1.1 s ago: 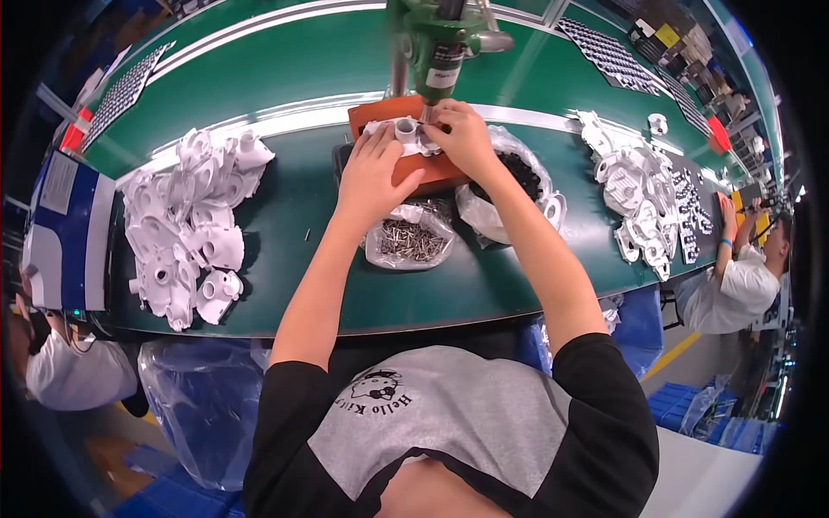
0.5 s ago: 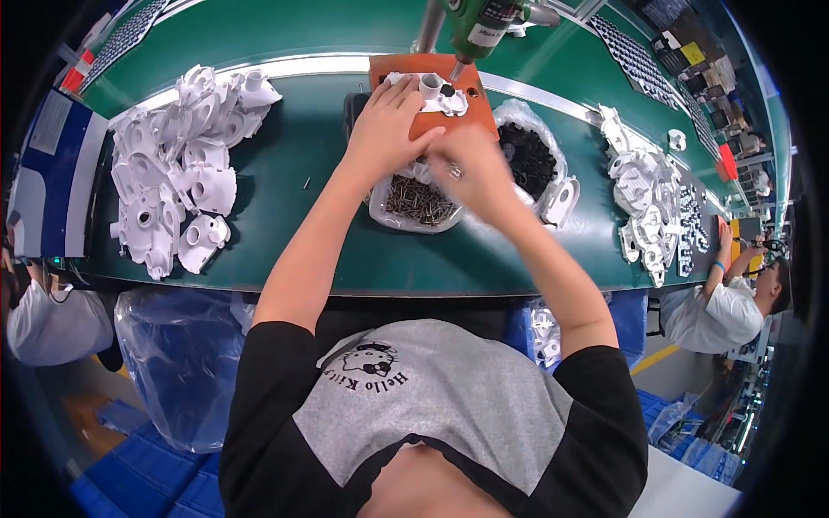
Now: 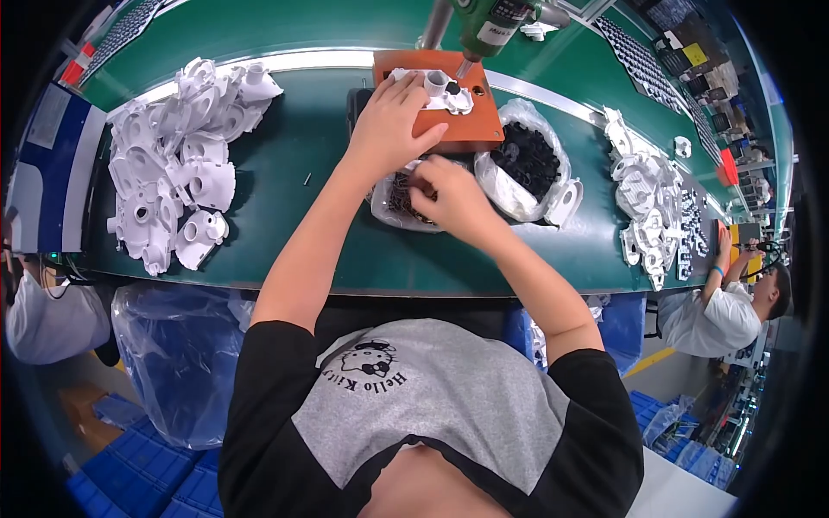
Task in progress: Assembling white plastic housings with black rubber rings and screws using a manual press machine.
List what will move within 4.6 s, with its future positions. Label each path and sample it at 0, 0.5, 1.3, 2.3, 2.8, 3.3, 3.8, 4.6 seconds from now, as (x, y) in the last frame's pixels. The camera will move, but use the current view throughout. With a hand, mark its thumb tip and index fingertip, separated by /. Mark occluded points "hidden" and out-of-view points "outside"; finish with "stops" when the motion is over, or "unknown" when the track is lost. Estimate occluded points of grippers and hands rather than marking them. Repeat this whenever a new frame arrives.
white plastic housing: (431, 92) (433, 92) (431, 92) (439, 92) (432, 91) (433, 92) (433, 83) (397, 181)
metal press lever with red grip: hidden hidden hidden outside (584, 38) (600, 103) outside outside
left hand: (440, 125)/(424, 98) (440, 124)/(423, 97) (440, 126)/(423, 97) (452, 129)/(434, 100) (435, 124)/(422, 97) (436, 119)/(423, 83) (440, 83)/(436, 47) (380, 153)/(449, 173)
right hand: (418, 189)/(422, 185) (497, 102)/(489, 91) (456, 81)/(463, 82) unknown

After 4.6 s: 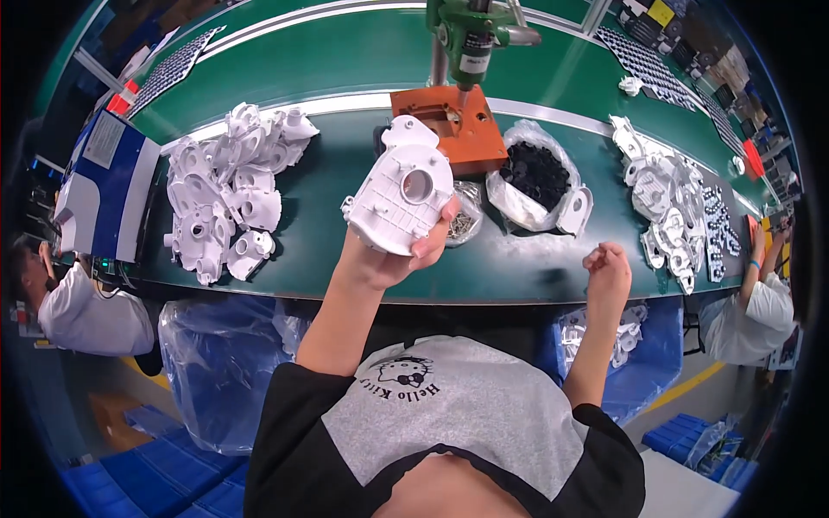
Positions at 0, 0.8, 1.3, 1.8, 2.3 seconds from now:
white plastic housing: (400, 189) (479, 243) (502, 262) (497, 274) (461, 176)
black rubber ring: hidden (494, 221) (521, 256) (519, 268) hidden
left hand: (385, 169)/(442, 180) (495, 267)/(476, 203) (502, 287)/(493, 224) (494, 291)/(503, 242) (470, 212)/(457, 163)
right hand: (608, 251)/(600, 244) (560, 251)/(551, 245) (562, 258)/(549, 218) (524, 263)/(519, 243) (491, 157)/(480, 159)

